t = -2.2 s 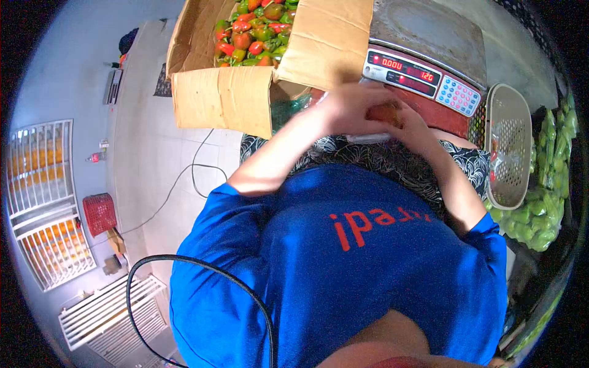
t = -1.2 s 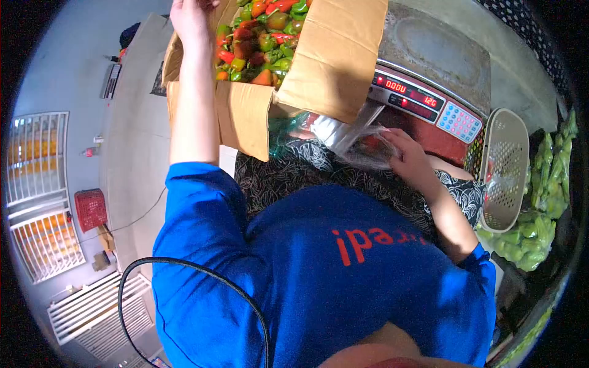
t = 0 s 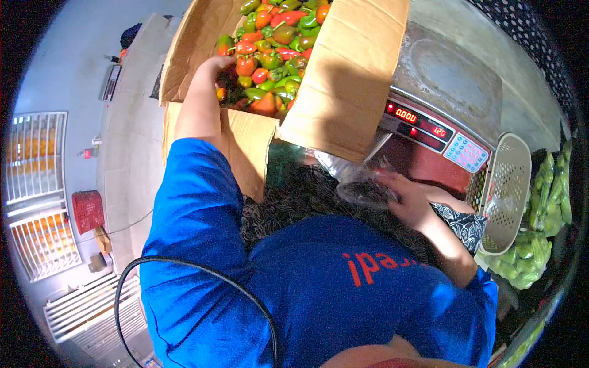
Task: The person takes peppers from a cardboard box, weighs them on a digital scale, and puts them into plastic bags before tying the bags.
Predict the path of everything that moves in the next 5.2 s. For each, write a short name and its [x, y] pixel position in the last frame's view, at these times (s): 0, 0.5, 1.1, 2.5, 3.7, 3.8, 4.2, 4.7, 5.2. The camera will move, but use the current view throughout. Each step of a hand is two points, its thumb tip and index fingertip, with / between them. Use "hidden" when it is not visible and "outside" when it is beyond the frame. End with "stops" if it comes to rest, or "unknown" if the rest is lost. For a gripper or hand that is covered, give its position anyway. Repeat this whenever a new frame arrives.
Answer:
clear plastic bag: [365, 188] [365, 186] [371, 180] [488, 89] [480, 103] stops
green-orange pepper: hidden hidden hidden [440, 65] [434, 95] stops
left hand: [243, 58]/[240, 69] [237, 38]/[217, 42] [294, 22]/[290, 7] [453, 84]/[450, 57] [435, 37]/[443, 14] outside [266, 26]/[245, 19] [292, 44]/[279, 36] [231, 40]/[226, 40]
right hand: [395, 201]/[379, 179] [394, 202]/[379, 179] [397, 190]/[387, 164] [503, 115]/[507, 100] [527, 130]/[536, 126] [527, 130]/[535, 127] [527, 134]/[535, 128] [526, 129]/[532, 124] [415, 190]/[416, 172]

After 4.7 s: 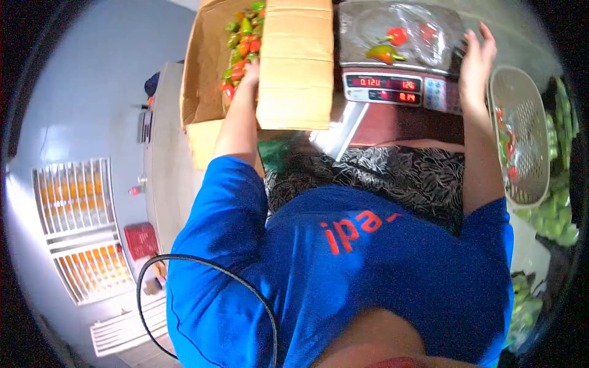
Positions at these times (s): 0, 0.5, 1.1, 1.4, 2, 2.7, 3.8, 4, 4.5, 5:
clear plastic bag: [421, 35] [421, 35] [421, 35] [421, 35] [421, 35] [421, 35] [408, 29] [405, 32] [380, 118] [389, 115]
round red pepper: [428, 33] [428, 33] [428, 33] [428, 33] [428, 33] [428, 33] [430, 34] [430, 34] [384, 162] [388, 129]
green-orange pepper: [383, 53] [383, 53] [383, 53] [383, 53] [383, 53] [383, 53] [382, 48] [381, 48] [352, 45] [368, 95]
green pepper: hidden hidden hidden [232, 31] [371, 45] [377, 44] hidden hidden [350, 40] [393, 107]
left hand: [268, 60]/[259, 57] [224, 72]/[221, 72] [260, 32]/[252, 26] [240, 31]/[231, 26] [373, 64]/[365, 38] [371, 62]/[355, 31] [389, 59]/[375, 36] [391, 62]/[374, 37] [353, 54]/[356, 41] [365, 102]/[389, 95]
right hand: [470, 31]/[480, 26] [360, 130]/[354, 115] [342, 167]/[342, 163] [341, 168]/[340, 163] [345, 174]/[345, 168] [346, 175]/[347, 168] [425, 53]/[426, 46] [425, 52]/[422, 50] [402, 86]/[388, 69] [399, 91]/[390, 66]

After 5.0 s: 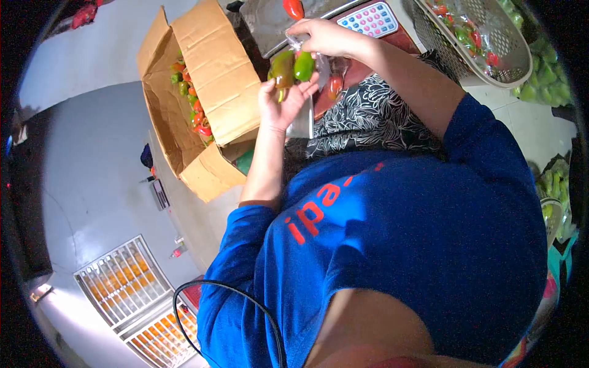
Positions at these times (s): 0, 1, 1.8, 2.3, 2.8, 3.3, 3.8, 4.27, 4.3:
clear plastic bag: [327, 74] [335, 73] [340, 77] [337, 64] [338, 48] [351, 56] [346, 61] [291, 64] [293, 67]
round red pepper: [335, 86] [346, 80] [344, 82] [343, 83] [341, 77] [342, 79] [347, 77] [307, 85] [307, 87]
small red pepper with green stem: [294, 7] [294, 7] [294, 7] [294, 7] [298, 8] [354, 46] [327, 56] [286, 75] [286, 76]
green-orange pepper: [282, 70] hidden [350, 69] [347, 69] [347, 57] [351, 63] [335, 67] [310, 74] [310, 75]
green pepper: [304, 65] [350, 63] [356, 57] [360, 54] [364, 52] [366, 54] [361, 57] [326, 74] [328, 77]
left hand: [272, 78]/[298, 58] [328, 78]/[319, 70] [348, 75]/[333, 62] [334, 82]/[332, 62] [305, 9]/outside [352, 36]/[353, 33] [334, 68]/[326, 68] [241, 65]/[221, 57] [237, 69]/[209, 58]
right hand: [307, 49]/[288, 34] [309, 57]/[292, 44] [311, 63]/[295, 58] [317, 39]/[307, 38] [341, 17]/[321, 14] [338, 15]/[323, 3] [337, 27]/[333, 27] [291, 30]/[285, 33] [284, 39]/[277, 41]

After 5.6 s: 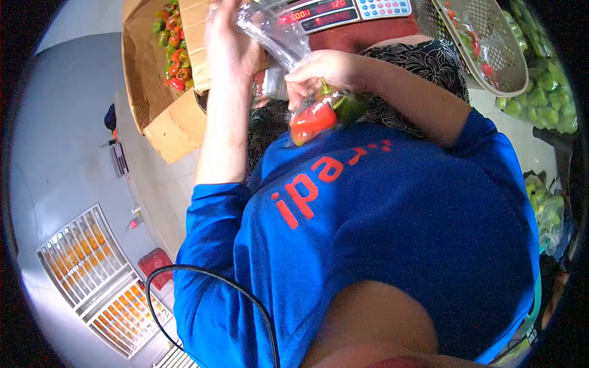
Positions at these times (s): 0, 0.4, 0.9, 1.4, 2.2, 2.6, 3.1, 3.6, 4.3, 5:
clear plastic bag: [311, 97] [305, 94] [290, 16] [279, 35] [313, 61] [311, 64] [318, 59] [324, 63] stops
round red pepper: [311, 124] [290, 101] [296, 80] [305, 53] [313, 64] [308, 67] [313, 65] hidden hidden hidden
small red pepper with green stem: hidden hidden hidden [280, 26] hidden hidden [326, 57] [327, 58] [329, 58] hidden
green pepper: [350, 107] [335, 99] [311, 24] [257, 43] hidden hidden hidden hidden hidden hidden
left hand: outside [217, 17]/[215, 34] outside [198, 7]/outside [307, 38]/[307, 27] [300, 48]/[303, 37] [307, 44]/[307, 38] [322, 47]/[313, 35] [312, 47]/[308, 37] [309, 55]/[307, 52]
right hand: [287, 79]/[305, 96] [289, 57]/[296, 75] outside outside [311, 60]/[310, 49] [305, 53]/[304, 53] [313, 42]/[307, 40] [311, 46]/[307, 40] [316, 40]/[312, 36] [314, 53]/[310, 46]

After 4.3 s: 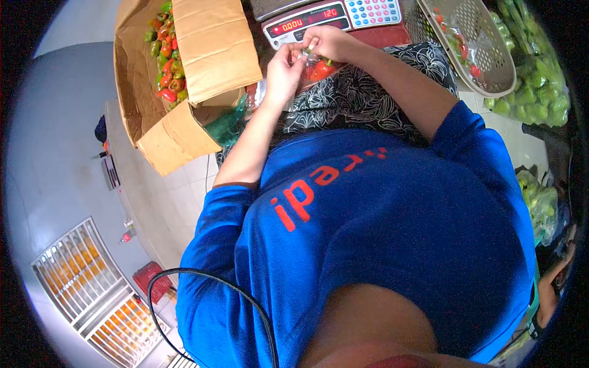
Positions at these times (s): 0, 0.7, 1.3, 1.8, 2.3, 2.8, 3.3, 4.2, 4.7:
left hand: [306, 58]/[302, 48] [303, 66]/[300, 62] [297, 63]/[296, 67] [300, 68]/[301, 71] [297, 63]/[299, 74] [295, 55]/[298, 62] [310, 50]/[305, 42] [310, 47]/[306, 44] [300, 45]/[305, 49]
right hand: [309, 50]/[305, 47] [307, 64]/[303, 56] [300, 63]/[297, 58] [305, 67]/[304, 62] [303, 59]/[296, 51] [301, 59]/[294, 51] [303, 39]/[311, 33] [310, 45]/[309, 42] [302, 44]/[302, 41]

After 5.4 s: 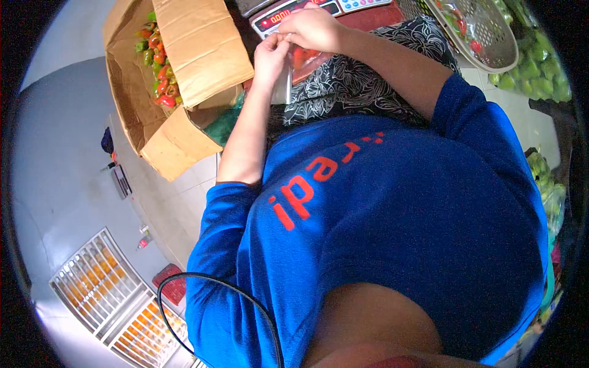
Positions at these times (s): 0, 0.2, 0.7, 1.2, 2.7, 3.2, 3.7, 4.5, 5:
clear plastic bag: [305, 55] [304, 51] [307, 53] [305, 57] [318, 43] [318, 42] [407, 2] hidden hidden
green pepper: hidden hidden hidden hidden [327, 30] [323, 31] outside hidden hidden
left hand: [289, 38]/[291, 41] [285, 34]/[288, 38] [293, 42]/[296, 42] [291, 44]/[287, 36] [303, 33]/[306, 33] [303, 42]/[303, 39] [301, 59]/[291, 38] [279, 90]/[272, 75] [269, 88]/[258, 82]
right hand: [287, 38]/[286, 36] [281, 25]/[281, 27] [292, 42]/[288, 31] [283, 39]/[279, 38] outside/[300, 3] outside/[296, 4] unknown

